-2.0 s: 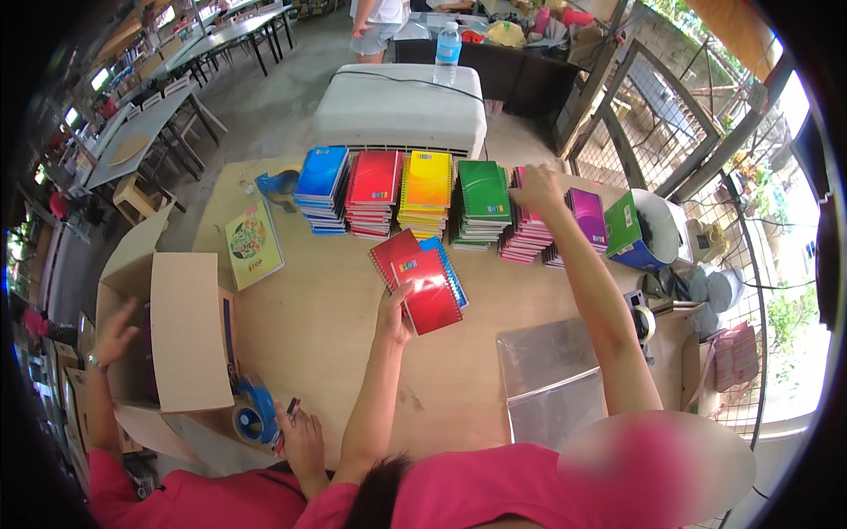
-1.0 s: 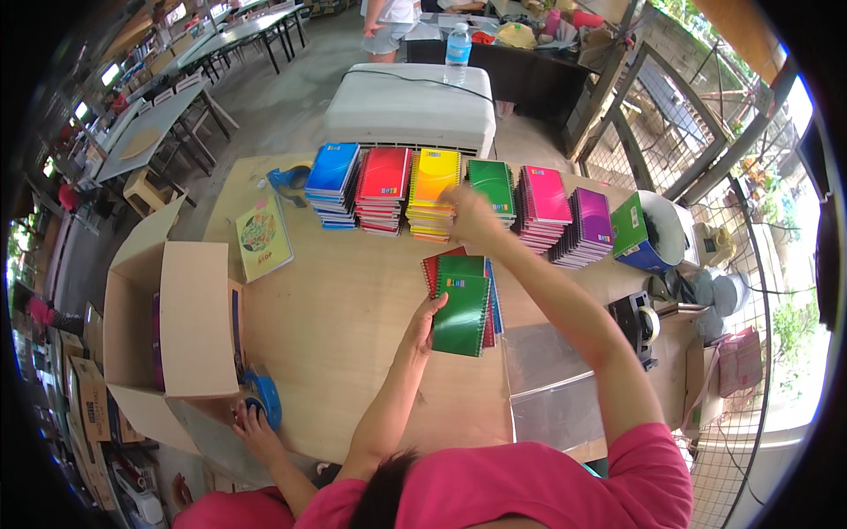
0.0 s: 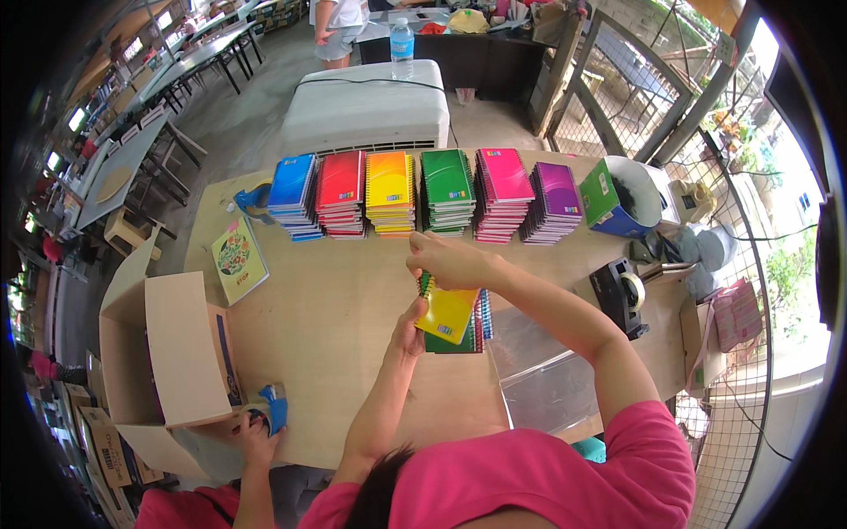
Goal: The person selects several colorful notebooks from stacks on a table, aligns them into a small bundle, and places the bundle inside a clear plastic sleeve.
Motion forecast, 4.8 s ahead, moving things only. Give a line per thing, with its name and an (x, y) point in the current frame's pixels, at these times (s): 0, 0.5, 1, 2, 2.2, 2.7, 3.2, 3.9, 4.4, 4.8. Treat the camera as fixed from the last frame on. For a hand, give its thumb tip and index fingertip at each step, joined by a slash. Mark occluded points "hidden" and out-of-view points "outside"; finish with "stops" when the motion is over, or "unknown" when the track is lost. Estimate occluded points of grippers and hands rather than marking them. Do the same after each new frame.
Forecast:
bundle of colorful spiral notebooks: (455, 315) (448, 281) (447, 280) (485, 299) (497, 320) (598, 425) (573, 355) stops
green spiral notebook: (453, 337) (459, 315) (460, 315) (487, 345) (485, 358) hidden hidden hidden hidden hidden
yellow spiral notebook: (447, 308) (443, 269) (442, 269) (461, 275) (474, 293) hidden hidden hidden hidden hidden
pink spiral notebook: (504, 173) (506, 175) (510, 174) (495, 301) (507, 337) hidden hidden hidden hidden hidden
purple spiral notebook: (557, 189) (557, 189) (557, 189) (568, 193) (533, 296) hidden hidden hidden hidden hidden
left hand: (413, 301)/(440, 289) (437, 285)/(438, 268) (440, 282)/(433, 262) (479, 301)/(480, 286) (480, 308)/(493, 304) (570, 445)/(604, 410) (585, 390)/(549, 334) (573, 387)/(538, 329) (571, 384)/(542, 333) (582, 404)/(584, 342)
right hand: (433, 280)/(418, 269) (517, 173)/(529, 160) (503, 177)/(505, 171) (570, 207)/(567, 196) (579, 281)/(562, 273) (606, 387)/(562, 395) (576, 383)/(582, 329) (571, 384)/(571, 323) (569, 383)/(568, 330) (568, 381)/(564, 330)

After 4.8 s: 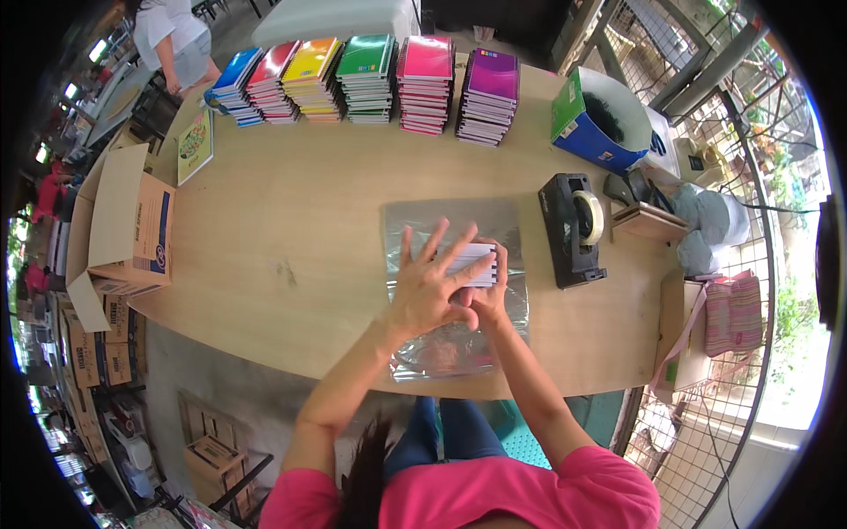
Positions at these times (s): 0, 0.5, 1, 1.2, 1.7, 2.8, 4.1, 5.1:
bundle of colorful spiral notebooks: (470, 266) (461, 271) (472, 277) (462, 271) (464, 266) (452, 266) (451, 271) (453, 277)
clear plastic wrapping sheet: (457, 331) (457, 331) (457, 331) (457, 331) (457, 331) (447, 337) (446, 302) (447, 294)
left hand: (479, 342)/(484, 248) (460, 299)/(438, 244) (414, 316)/(383, 238) (413, 317)/(384, 239) (414, 319)/(384, 241) (435, 322)/(427, 311) (484, 328)/(485, 288) (485, 336)/(477, 288)
right hand: (464, 304)/(483, 244) (447, 301)/(477, 246) (452, 283)/(459, 242) (443, 278)/(451, 241) (444, 271)/(452, 233) (466, 358)/(472, 319) (447, 214)/(460, 239) (463, 205)/(461, 203)

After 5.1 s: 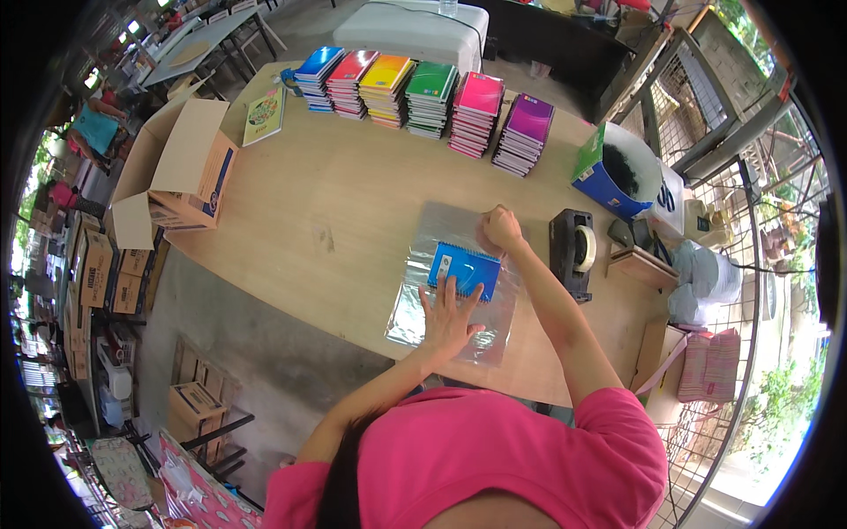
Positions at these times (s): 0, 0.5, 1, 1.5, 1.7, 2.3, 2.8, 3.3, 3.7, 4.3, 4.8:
clear plastic wrapping sheet: (457, 288) (457, 272) (453, 276) (459, 272) (455, 275) (458, 284) (460, 270) (467, 271) (465, 270) (466, 270) (475, 274)
left hand: (480, 327)/(482, 284) (478, 330)/(481, 287) (479, 326)/(481, 286) (484, 319)/(484, 277) (482, 315)/(478, 274) (479, 320)/(481, 281) (481, 318)/(469, 266) (470, 314)/(459, 266) (442, 241)/(445, 234) (451, 287)/(461, 266) (459, 285)/(468, 268)
right hand: (486, 219)/(485, 218) (492, 224)/(491, 221) (485, 218)/(483, 214) (485, 229)/(481, 223) (486, 234)/(480, 228) (471, 262)/(465, 259) (462, 266)/(459, 263) (458, 283)/(459, 269) (461, 291)/(459, 264) (456, 292)/(462, 274) (593, 277)/(601, 280)

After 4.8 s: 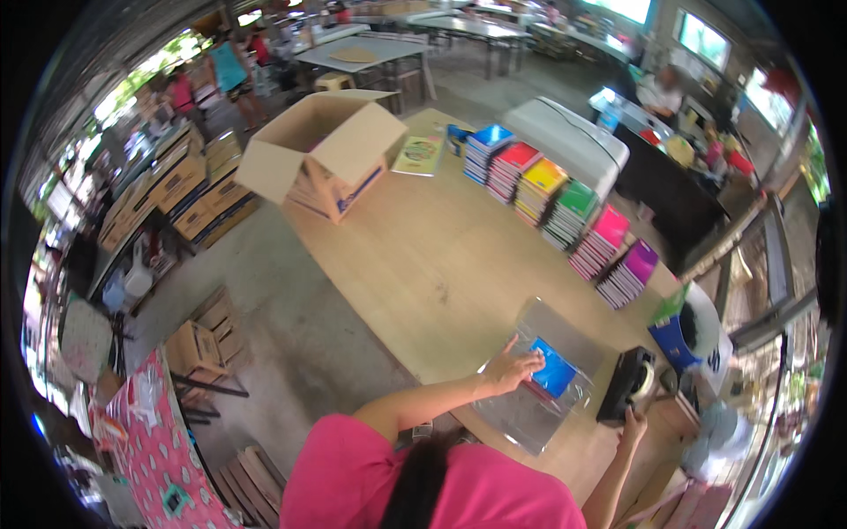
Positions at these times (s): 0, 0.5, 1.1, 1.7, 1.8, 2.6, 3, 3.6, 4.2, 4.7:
left hand: (529, 376)/(541, 364) (520, 374)/(534, 361) (521, 374)/(534, 362) (490, 377)/(491, 368) (507, 395)/(506, 379) (521, 397)/(523, 356) (500, 404)/(545, 385) (564, 373)/(571, 339) (554, 391)/(544, 384) (549, 384)/(554, 373)
right hand: (633, 404)/(638, 408) (631, 406)/(626, 410) (541, 365)/(566, 351) (543, 366)/(575, 333) (539, 365)/(561, 330) (561, 407)/(593, 373) (568, 389)/(568, 384) (546, 388)/(584, 345) (565, 377)/(583, 345) (552, 399)/(554, 384)

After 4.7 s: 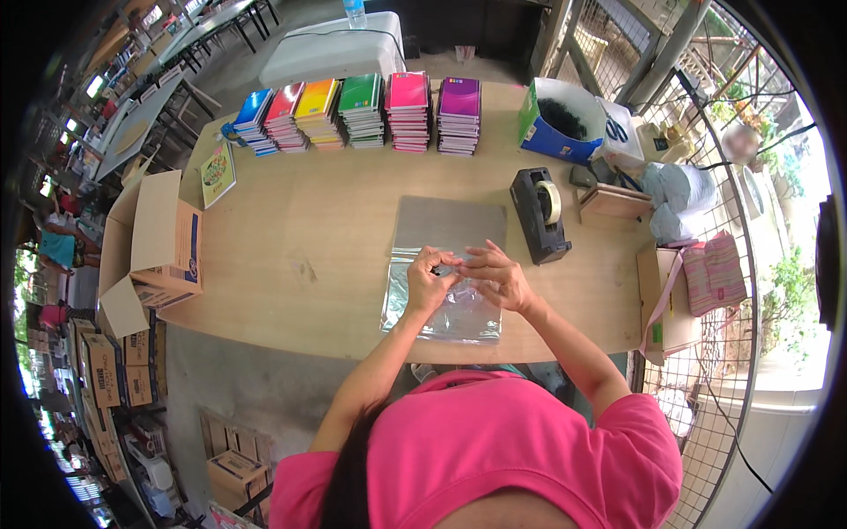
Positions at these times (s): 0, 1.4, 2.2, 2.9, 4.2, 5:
left hand: (461, 272)/(456, 259) (457, 278)/(457, 273) (457, 306)/(427, 256) (463, 303)/(442, 251) (438, 328)/(452, 284) (456, 311)/(459, 294)
right hand: (474, 284)/(463, 271) (473, 277)/(514, 252) (451, 305)/(464, 253) (452, 306)/(463, 250) (493, 279)/(483, 277) (452, 283)/(448, 231)

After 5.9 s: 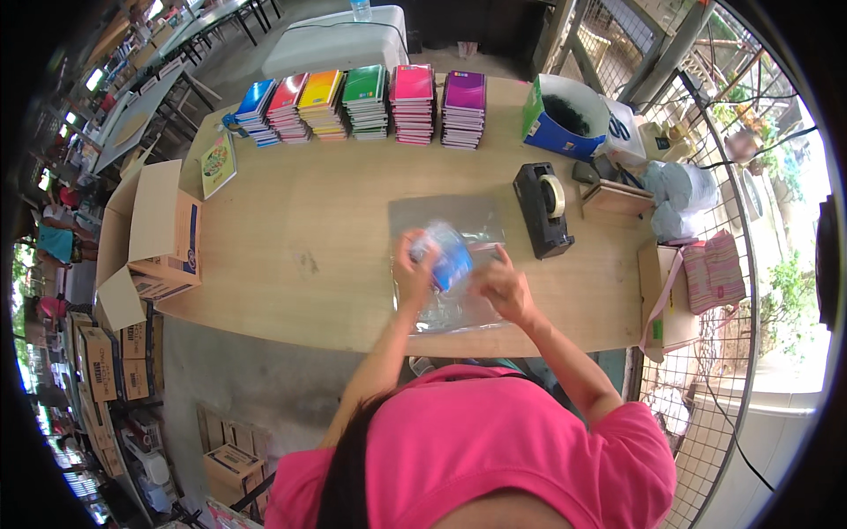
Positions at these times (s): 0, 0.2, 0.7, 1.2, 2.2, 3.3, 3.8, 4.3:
bundle of colorful spiral notebooks: (442, 257) (447, 263) (465, 258) (470, 255) (470, 258) (448, 264) (337, 254) (221, 234)
clear plastic wrapping sheet: (442, 257) (447, 263) (465, 258) (470, 255) (470, 258) (448, 264) (336, 252) (221, 234)
left hand: (434, 250)/(421, 233) (402, 260)/(408, 256) (459, 259)/(443, 231) (463, 259)/(464, 257) (463, 261)/(469, 261) (436, 315)/(380, 262) (341, 281)/(313, 243) (161, 251)/(145, 241)
right hand: (478, 285)/(472, 285) (497, 293)/(507, 267) (473, 287)/(493, 222) (493, 264)/(487, 250) (482, 257)/(517, 229) (453, 271)/(449, 250) (332, 276)/(346, 238) (227, 236)/(247, 212)

